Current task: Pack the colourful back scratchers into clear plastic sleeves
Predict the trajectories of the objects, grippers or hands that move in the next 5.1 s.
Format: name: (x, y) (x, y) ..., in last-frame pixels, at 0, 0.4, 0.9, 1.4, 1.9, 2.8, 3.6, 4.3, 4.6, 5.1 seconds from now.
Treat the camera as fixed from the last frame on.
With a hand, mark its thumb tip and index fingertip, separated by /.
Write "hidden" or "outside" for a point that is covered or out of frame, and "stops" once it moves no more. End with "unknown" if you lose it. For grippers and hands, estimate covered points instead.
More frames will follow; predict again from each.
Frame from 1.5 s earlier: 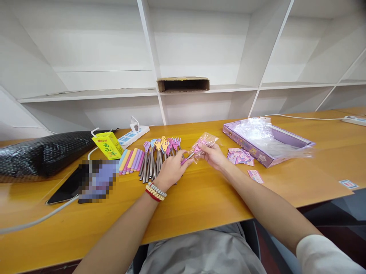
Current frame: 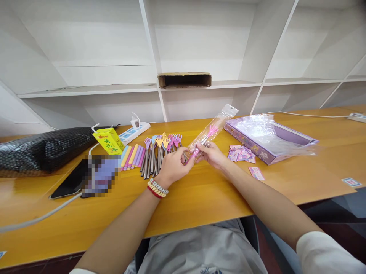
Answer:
pink back scratcher: (201, 145) (204, 144) (203, 146) (204, 151) (188, 158) (183, 153) (175, 148) (172, 148) (174, 149) (174, 145)
clear plastic sleeve: (213, 129) (216, 125) (214, 126) (202, 129) (171, 142) (162, 138) (163, 142) (168, 144) (170, 145) (172, 142)
left hand: (193, 158)/(189, 153) (189, 152)/(185, 155) (192, 160)/(190, 153) (199, 169)/(198, 154) (183, 146)/(182, 149) (177, 143)/(175, 143) (169, 139)/(167, 140) (179, 143)/(177, 146) (184, 146)/(184, 151) (186, 150)/(185, 148)
right hand: (197, 145)/(195, 150) (200, 143)/(198, 148) (202, 138)/(201, 148) (200, 142)/(200, 154) (189, 160)/(191, 168) (198, 162)/(194, 164) (197, 162)/(194, 158) (190, 169)/(189, 156) (190, 168)/(188, 152) (191, 165)/(188, 150)

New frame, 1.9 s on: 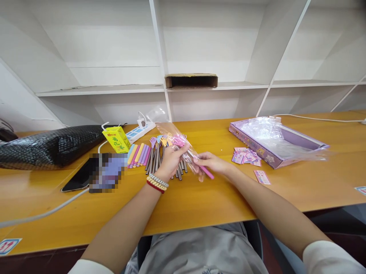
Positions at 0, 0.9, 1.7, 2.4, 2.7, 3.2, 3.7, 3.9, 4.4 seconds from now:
pink back scratcher: (193, 158) (188, 153) (180, 147) (177, 148) (179, 149) (179, 145) (180, 140) (179, 141) (174, 140)
clear plastic sleeve: (177, 142) (168, 138) (169, 141) (173, 144) (176, 144) (177, 141) (179, 138) (178, 138) (173, 139)
left hand: (189, 146)/(188, 149) (183, 143)/(181, 143) (175, 139)/(173, 140) (184, 143)/(183, 145) (189, 146)/(189, 151) (191, 150)/(190, 148) (192, 151)/(192, 148) (189, 148)/(189, 147) (184, 146)/(183, 146)
right hand: (194, 160)/(196, 168) (202, 162)/(198, 164) (202, 162)/(199, 159) (195, 169)/(193, 156) (195, 168)/(192, 152) (195, 166)/(193, 150) (197, 163)/(193, 148) (197, 163)/(193, 147) (195, 164)/(193, 158)

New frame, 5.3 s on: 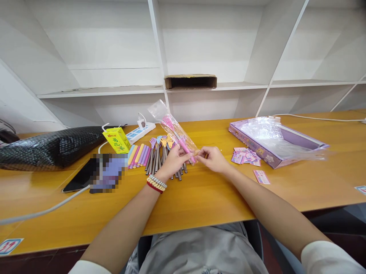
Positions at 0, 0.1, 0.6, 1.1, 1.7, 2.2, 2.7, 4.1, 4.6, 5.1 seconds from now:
pink back scratcher: (180, 140) (180, 140) (184, 141) (188, 140) (196, 142) (195, 146) (195, 156) (196, 138) (199, 146) (201, 151)
clear plastic sleeve: (175, 132) (174, 132) (180, 134) (187, 135) (197, 142) (195, 143) (195, 155) (197, 135) (201, 144) (204, 148)
left hand: (195, 154)/(191, 149) (195, 155)/(191, 150) (198, 163)/(194, 149) (197, 163)/(191, 159) (197, 154)/(196, 153) (198, 160)/(194, 157) (195, 166)/(194, 153) (193, 155)/(195, 152) (194, 159)/(196, 158) (196, 162)/(198, 163)
right hand: (197, 158)/(198, 159) (197, 158)/(199, 159) (195, 158)/(196, 154) (194, 159)/(199, 167) (197, 154)/(203, 163) (194, 159)/(204, 167) (193, 166)/(205, 173) (237, 149)/(234, 146) (230, 136)/(230, 138) (227, 136)/(230, 129)

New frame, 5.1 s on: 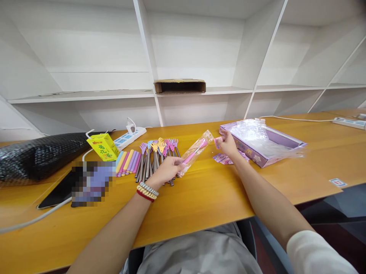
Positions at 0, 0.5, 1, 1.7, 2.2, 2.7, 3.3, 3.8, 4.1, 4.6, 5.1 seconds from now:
pink back scratcher: (193, 155) (197, 157) (195, 156) (193, 155) (193, 155) (194, 154) (198, 155) (199, 155) (200, 155) (201, 162) (195, 155)
clear plastic sleeve: (195, 152) (198, 155) (198, 153) (196, 153) (195, 153) (196, 152) (199, 154) (200, 153) (201, 154) (201, 161) (195, 154)
pink label card: (218, 142) (217, 139) (221, 137) (219, 138) (217, 138) (214, 140) (217, 139) (218, 139) (218, 140) (216, 140) (205, 128)
left hand: (188, 166)/(189, 167) (188, 169)/(191, 171) (186, 167)/(190, 167) (185, 164)/(184, 162) (186, 164)/(185, 163) (186, 164)/(186, 164) (188, 165)/(187, 165) (190, 166)/(188, 166) (189, 166)/(189, 164) (193, 178)/(193, 174) (194, 175)/(192, 172)
right hand: (218, 139)/(220, 132) (213, 139)/(215, 140) (220, 134)/(223, 136) (217, 136)/(221, 134) (218, 138)/(218, 136) (217, 141)/(216, 137) (215, 138)/(215, 138) (215, 139)/(217, 139) (216, 137)/(216, 142) (214, 138)/(217, 144) (218, 133)/(220, 131)

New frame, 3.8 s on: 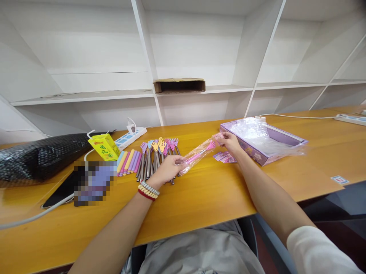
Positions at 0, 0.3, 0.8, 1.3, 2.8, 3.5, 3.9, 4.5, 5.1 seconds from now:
pink back scratcher: (199, 154) (200, 154) (201, 161) (195, 153) (175, 151) (174, 149) (175, 148) (181, 147) (184, 150)
clear plastic sleeve: (200, 152) (201, 153) (201, 160) (195, 153) (172, 147) (172, 147) (173, 145) (180, 145) (184, 149)
pink label card: (218, 138) (219, 139) (217, 138) (205, 127) (152, 130) (153, 132) (158, 125) (170, 122) (176, 128)
left hand: (190, 165)/(189, 165) (190, 165)/(189, 163) (193, 176)/(193, 173) (194, 174)/(193, 171) (192, 163)/(192, 162) (193, 163)/(189, 159) (188, 166)/(187, 157) (190, 166)/(190, 158) (188, 168)/(190, 160)
right hand: (215, 138)/(217, 138) (216, 135)/(216, 141) (214, 137)/(217, 143) (218, 132)/(220, 130) (186, 172)/(193, 167) (184, 172)/(194, 165) (186, 164)/(189, 154) (186, 163)/(190, 168) (187, 164)/(191, 170)

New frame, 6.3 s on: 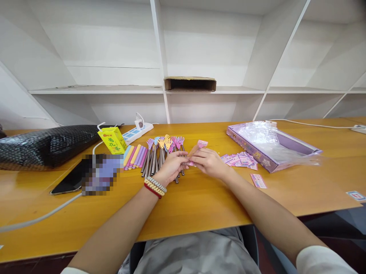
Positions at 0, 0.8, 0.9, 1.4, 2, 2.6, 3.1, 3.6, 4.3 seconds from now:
pink back scratcher: (191, 158) (194, 140) (194, 139) (196, 132) (203, 132) stops
clear plastic sleeve: (195, 152) (207, 132) (207, 132) (200, 131) (205, 132) stops
pink label card: (202, 144) (219, 132) stops
left hand: (191, 159)/(188, 154) (196, 166)/(199, 165) (195, 166)/(199, 164) (191, 160)/(194, 158) (173, 151)/(174, 151) (179, 159)/(177, 156) (184, 160)/(178, 161) (185, 161)/(180, 159) (188, 163)/(180, 165)
right hand: (194, 164)/(188, 163) (189, 133)/(190, 133) (188, 133)/(190, 134) (204, 132)/(204, 130) (224, 156)/(228, 150) (224, 160)/(224, 159) (223, 158)/(222, 156) (220, 157)/(220, 155) (210, 159)/(209, 156)

